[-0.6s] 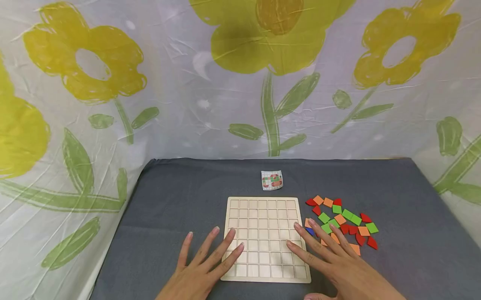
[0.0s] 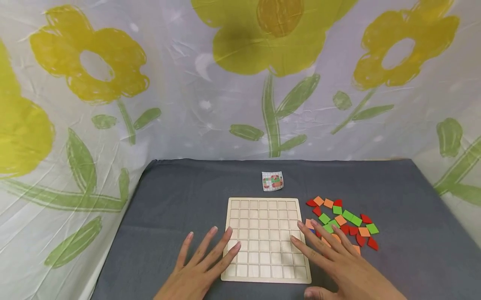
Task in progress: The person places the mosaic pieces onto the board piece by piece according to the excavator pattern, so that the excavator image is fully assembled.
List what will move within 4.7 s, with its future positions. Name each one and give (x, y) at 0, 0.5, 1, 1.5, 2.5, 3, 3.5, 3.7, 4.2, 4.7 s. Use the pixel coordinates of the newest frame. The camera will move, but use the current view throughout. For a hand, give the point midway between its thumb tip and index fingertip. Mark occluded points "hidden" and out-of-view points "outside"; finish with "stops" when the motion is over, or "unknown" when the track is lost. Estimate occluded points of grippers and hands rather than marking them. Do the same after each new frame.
blue semicircle tile: (312, 232) (312, 232) hidden hidden (308, 228) (289, 219) (290, 218) (293, 218) (294, 222) (296, 223)
left hand: (231, 272) (227, 249) (223, 242) stops
right hand: (292, 261) (308, 240) (306, 235) (303, 232) (300, 226) (286, 221) (283, 218) (284, 220) (287, 225) (288, 227)

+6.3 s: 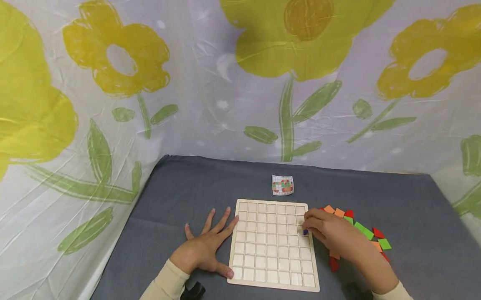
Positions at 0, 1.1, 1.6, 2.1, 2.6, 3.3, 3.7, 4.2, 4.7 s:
orange square tile: hidden (320, 230) (317, 229) (305, 239) stops
right hand: (299, 230) (310, 231) (310, 231) (298, 240) (297, 242) (299, 229) (298, 230) (304, 226) (321, 220)

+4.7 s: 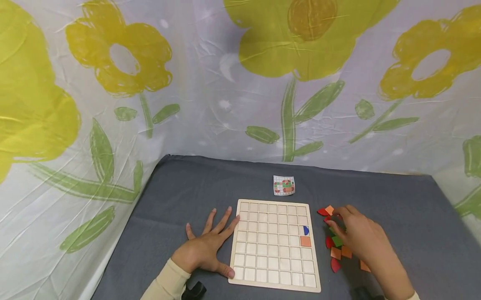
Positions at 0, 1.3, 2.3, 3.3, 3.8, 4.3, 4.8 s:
green square tile: hidden (335, 230) (296, 229) stops
right hand: (322, 220) (326, 229) (290, 227) (299, 225) (327, 232) (327, 241) (325, 241)

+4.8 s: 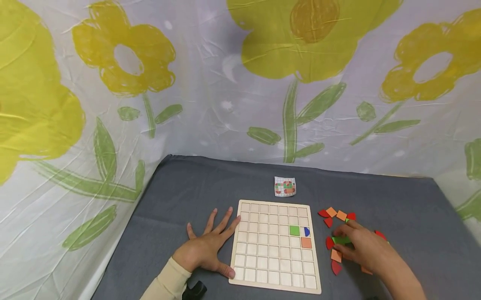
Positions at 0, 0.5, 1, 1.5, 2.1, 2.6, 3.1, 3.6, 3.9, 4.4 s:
green square tile: (337, 240) (335, 234) (334, 232) (335, 233) (329, 232) (300, 238) (297, 241) stops
right hand: (325, 242) (323, 236) (321, 234) (322, 235) (318, 233) (291, 237) (286, 239) (287, 241) (287, 241) (299, 233)

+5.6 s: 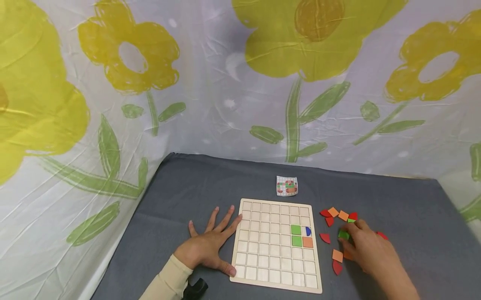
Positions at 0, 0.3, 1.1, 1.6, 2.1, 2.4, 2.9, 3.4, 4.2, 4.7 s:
green square tile: (344, 236) (343, 235) (307, 231) (289, 236) (287, 238) stops
right hand: (333, 235) (330, 234) (299, 229) (280, 234) (278, 238) (278, 239) (279, 239) (278, 240) (330, 222) (343, 224)

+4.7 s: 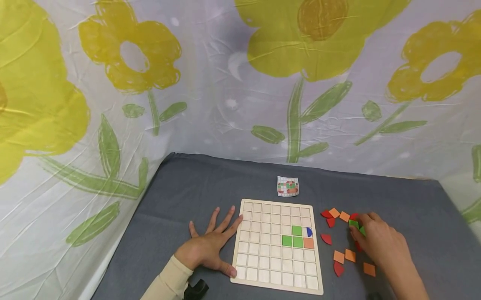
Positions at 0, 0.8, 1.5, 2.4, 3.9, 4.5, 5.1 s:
green square tile: (354, 224) (351, 226) (344, 225) (317, 228) (276, 238) stops
right hand: (345, 225) (339, 226) (329, 223) (305, 227) (268, 239) (274, 235) (330, 225)

